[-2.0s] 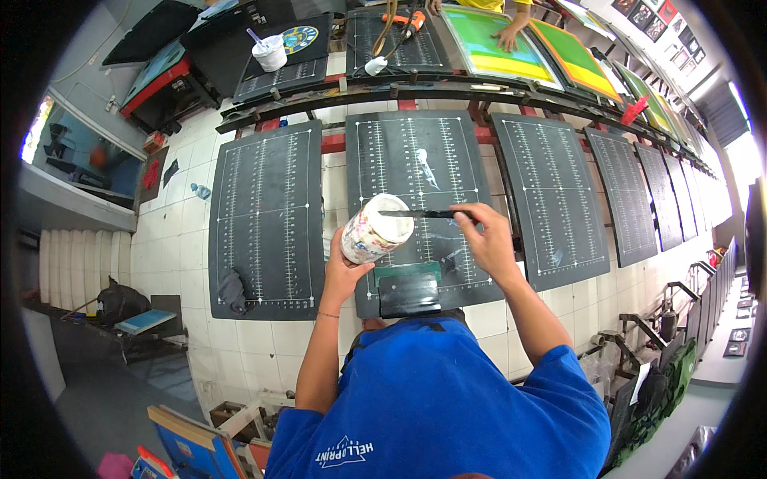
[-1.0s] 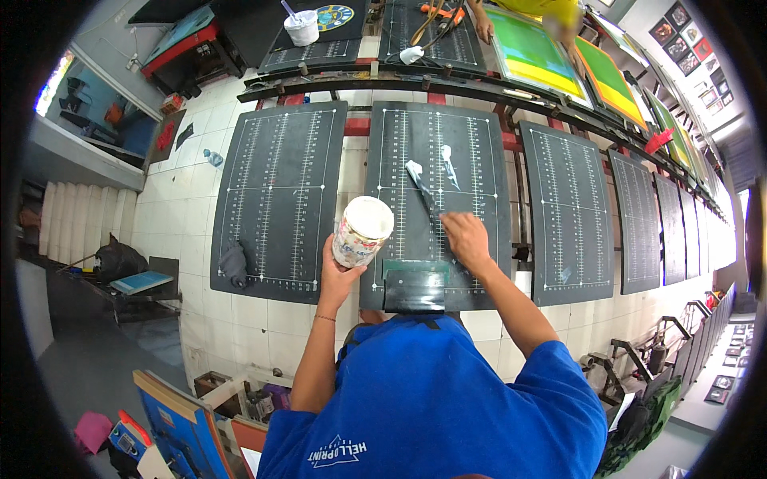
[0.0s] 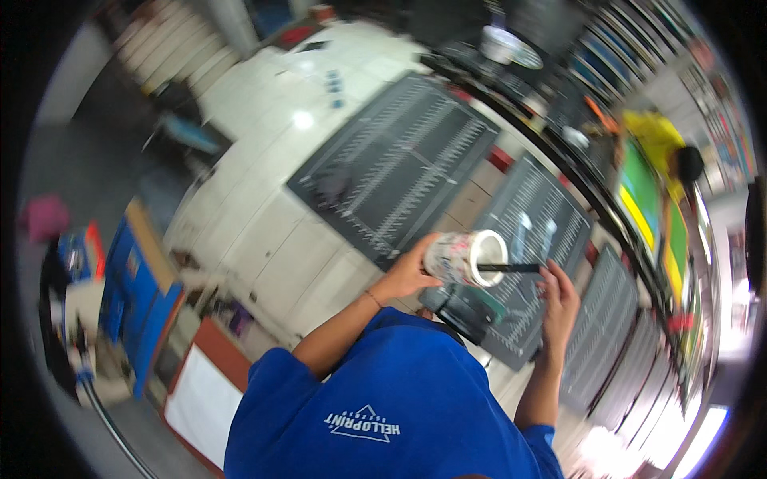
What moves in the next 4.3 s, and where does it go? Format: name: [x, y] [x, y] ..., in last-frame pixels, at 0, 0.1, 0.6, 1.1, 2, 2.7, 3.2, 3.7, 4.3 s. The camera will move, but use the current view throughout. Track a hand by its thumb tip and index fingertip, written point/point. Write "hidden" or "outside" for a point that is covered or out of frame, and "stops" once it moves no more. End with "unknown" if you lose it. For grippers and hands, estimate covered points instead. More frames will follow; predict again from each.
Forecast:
white paint-stained plastic tub: [465, 259] [439, 259] [236, 312] [199, 354] [205, 365] stops
black spatula: [512, 268] [484, 262] [222, 290] [170, 339] [179, 369] stops
black and green squeegee: [472, 311] [472, 311] [472, 311] [472, 311] [472, 311] [471, 309] [497, 280] [535, 225] [543, 215]
dark grey rag: [328, 184] [328, 184] [328, 184] [328, 184] [328, 184] [335, 177] [322, 183] [314, 289] [341, 330]
left hand: [441, 285]/[440, 233] [425, 287]/[416, 230] [282, 327]/[236, 314] [237, 355]/[214, 361] [246, 365]/[229, 377] [332, 185]/[320, 171] [325, 191]/[311, 179] [314, 292]/[302, 291] [339, 330]/[326, 325]
right hand: [552, 275]/[550, 262] [556, 253]/[549, 241] [409, 242]/[401, 234] [392, 251]/[385, 245] [434, 272]/[428, 264] [460, 341]/[471, 313] [507, 300]/[511, 286] [538, 240]/[538, 236] [545, 230]/[545, 227]

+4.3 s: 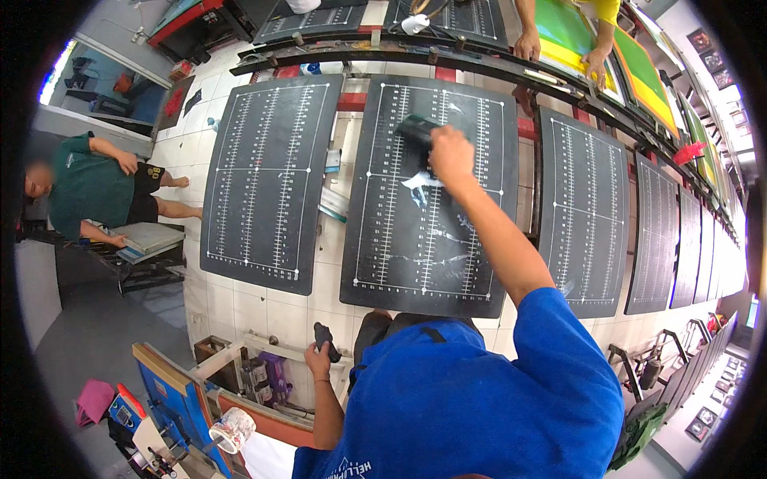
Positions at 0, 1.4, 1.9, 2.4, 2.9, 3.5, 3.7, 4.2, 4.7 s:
black and green squeegee: [424, 134] [453, 266] [389, 219] [414, 247] [372, 208] [396, 267] [430, 162] [396, 222] [464, 131]
dark grey rag: [325, 341] [311, 360] [293, 392] stops
left hand: [326, 341]/[315, 342] [318, 362]/[305, 349] [304, 402]/[290, 395] [306, 404]/[292, 400] stops
right hand: [444, 145]/[443, 142] [480, 270]/[470, 247] [425, 217]/[410, 198] [451, 247]/[437, 228] [407, 215]/[392, 190] [426, 282]/[413, 252] [450, 179]/[450, 163] [429, 228]/[415, 203] [490, 147]/[478, 125]

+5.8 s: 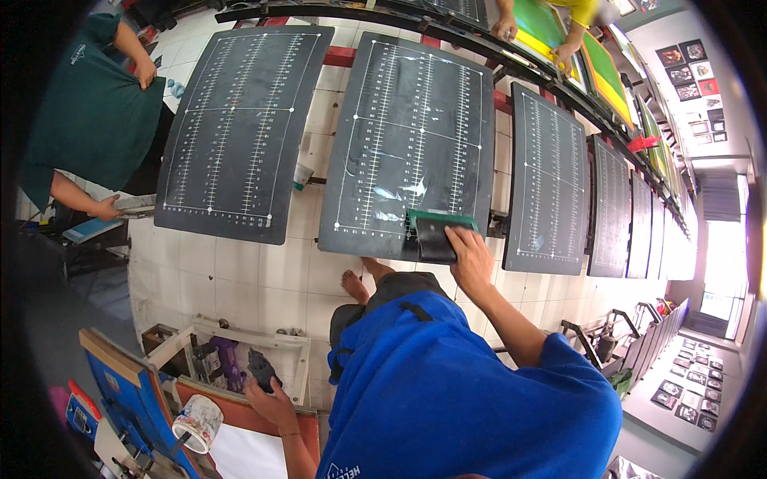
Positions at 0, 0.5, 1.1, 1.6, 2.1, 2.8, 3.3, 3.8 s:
black and green squeegee: [440, 235] [421, 215] [390, 211] [408, 216] [457, 222] [461, 237] [439, 232] [396, 213]
right hand: [460, 252]/[448, 223] [442, 232]/[428, 201] [417, 227]/[400, 199] [436, 232]/[418, 208] [484, 239]/[469, 216] [484, 246]/[465, 227] [462, 246]/[441, 226] [428, 223]/[402, 203]

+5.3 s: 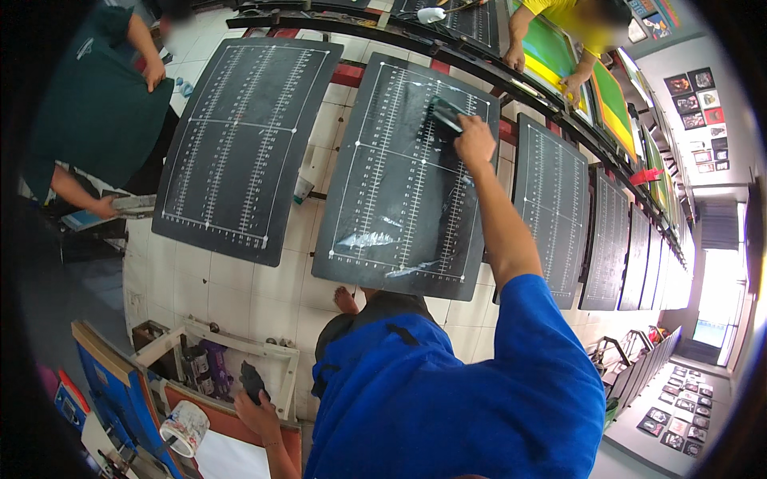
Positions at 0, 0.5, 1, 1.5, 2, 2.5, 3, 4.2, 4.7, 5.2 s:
black and green squeegee: [449, 119] [463, 108] [473, 124] [420, 73] [393, 112] [389, 173] [394, 203] [366, 215] [407, 220] [381, 98]
right hand: [463, 140]/[459, 119] [471, 130]/[468, 110] [473, 141]/[480, 138] [412, 78]/[417, 79] [408, 127]/[401, 112] [412, 190]/[400, 165] [421, 214]/[407, 188] [385, 225]/[369, 202] [433, 238]/[412, 212] [399, 113]/[390, 98]

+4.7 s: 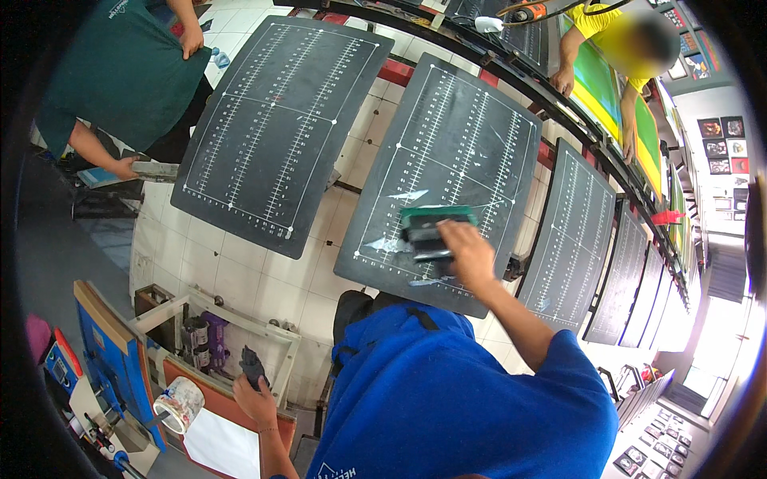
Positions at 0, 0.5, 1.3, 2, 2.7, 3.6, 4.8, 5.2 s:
black and green squeegee: [436, 231] [428, 102] [433, 85] [437, 74] [465, 137] [518, 113] [413, 266] [396, 234]
right hand: [459, 253]/[443, 224] [444, 121]/[438, 104] [441, 109]/[441, 96] [432, 74]/[441, 76] [456, 140]/[464, 141] [534, 127]/[527, 112] [429, 288]/[432, 273] [418, 251]/[414, 238]

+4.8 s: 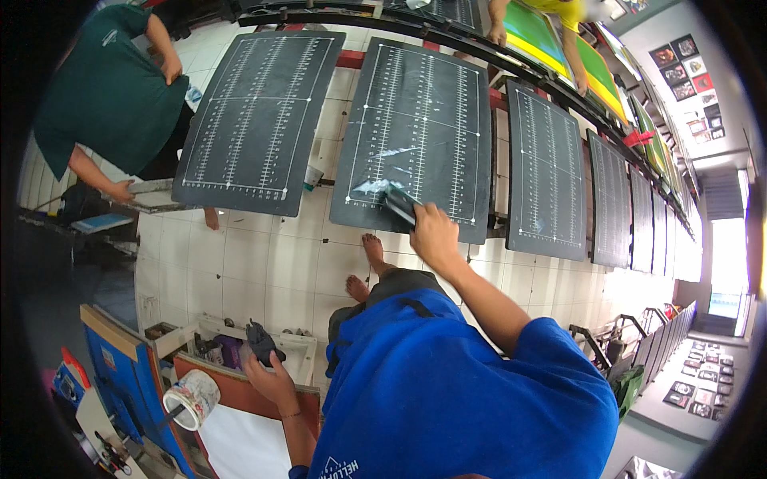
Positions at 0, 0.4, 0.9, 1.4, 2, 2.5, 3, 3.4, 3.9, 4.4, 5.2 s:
black and green squeegee: [404, 206] [382, 180] [455, 216] [414, 201] [416, 161] [379, 194] [376, 196] [391, 111] [354, 201] [400, 86] [382, 202]
dark grey rag: [262, 344] [262, 342] [266, 340] [255, 341] [252, 341] stops
right hand: [424, 224]/[423, 209] [405, 190]/[398, 180] [477, 225]/[460, 207] [438, 194]/[416, 186] [442, 164]/[420, 153] [403, 178]/[380, 178] [397, 178]/[374, 182] [415, 112]/[398, 105] [380, 196]/[363, 187] [416, 90]/[410, 83] [405, 190]/[379, 192]

